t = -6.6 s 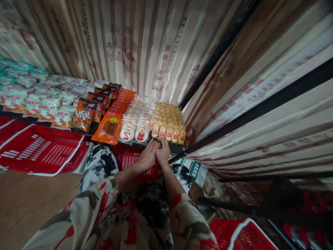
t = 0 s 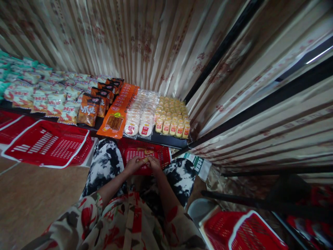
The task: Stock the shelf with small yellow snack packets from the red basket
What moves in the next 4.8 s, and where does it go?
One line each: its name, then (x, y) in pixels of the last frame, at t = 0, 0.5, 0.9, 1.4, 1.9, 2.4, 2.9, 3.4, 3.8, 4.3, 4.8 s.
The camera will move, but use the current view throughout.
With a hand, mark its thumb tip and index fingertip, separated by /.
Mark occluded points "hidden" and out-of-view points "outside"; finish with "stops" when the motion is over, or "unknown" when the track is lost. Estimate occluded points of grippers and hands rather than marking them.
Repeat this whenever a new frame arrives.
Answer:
small yellow snack packet: (145, 160) (148, 158) (150, 158) (151, 157) (152, 154) (158, 140) (158, 133) (159, 132) (159, 131) (157, 129) (157, 127)
left hand: (143, 161)/(143, 161) (149, 160)/(147, 156) (149, 162)/(149, 155) (149, 163)/(150, 157) (150, 159)/(150, 155) (155, 147)/(155, 143) (155, 139)/(159, 132) (155, 137)/(159, 129) (155, 138)/(159, 130) stops
right hand: (147, 155)/(147, 157) (151, 157)/(151, 156) (156, 156)/(155, 153) (157, 156)/(157, 151) (155, 154)/(155, 149) (159, 144)/(160, 140) (160, 134)/(160, 131) (158, 133)/(159, 128) (164, 132)/(160, 127) (162, 125)/(159, 118) (163, 123)/(159, 116)

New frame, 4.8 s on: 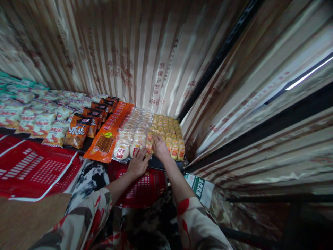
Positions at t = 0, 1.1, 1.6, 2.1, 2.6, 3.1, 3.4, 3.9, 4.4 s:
small yellow snack packet: (150, 140) (154, 142) (154, 145) (154, 146) (155, 147) (155, 146) (155, 147) (154, 145) (155, 143)
right hand: (155, 144)/(151, 136) (156, 141)/(154, 140) (157, 141)/(154, 140) (159, 143)/(156, 143) (160, 143)/(157, 144) (159, 142)/(157, 143) (158, 141)/(156, 141) (155, 143)/(154, 138) (153, 154)/(150, 147)

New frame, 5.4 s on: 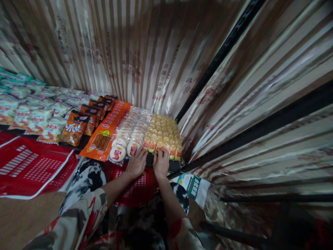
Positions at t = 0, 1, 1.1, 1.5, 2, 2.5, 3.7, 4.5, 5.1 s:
left hand: (145, 160)/(148, 153) (142, 165)/(145, 156) (135, 168)/(137, 158) (121, 170)/(121, 157) (123, 164)/(122, 153) (121, 150)/(121, 142) (127, 141)/(125, 133) (132, 147)/(130, 137) (145, 152)/(148, 142)
right hand: (157, 154)/(156, 150) (153, 160)/(150, 155) (149, 161)/(144, 156) (133, 156)/(130, 149) (132, 155)/(130, 148) (132, 153)/(130, 149) (132, 152)/(130, 148) (151, 160)/(150, 153) (165, 153)/(167, 145)

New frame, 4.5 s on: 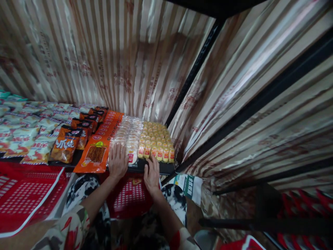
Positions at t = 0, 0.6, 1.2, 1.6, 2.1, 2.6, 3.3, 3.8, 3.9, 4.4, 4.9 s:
left hand: (128, 156)/(125, 146) (141, 159)/(143, 149) (155, 141)/(154, 134) (153, 129)/(152, 124) (154, 127)/(154, 124) (154, 128)/(153, 125) (154, 128)/(153, 124) (155, 129)/(154, 125) (155, 129)/(153, 125) (155, 128)/(154, 125) (158, 133)/(156, 130)
right hand: (148, 165)/(146, 159) (160, 156)/(161, 149) (158, 138)/(159, 134) (156, 127)/(157, 125) (155, 125)/(156, 122) (155, 125)/(155, 123) (155, 126)/(155, 123) (157, 126)/(157, 123) (157, 126)/(157, 123) (158, 124)/(159, 121) (160, 130)/(161, 127)

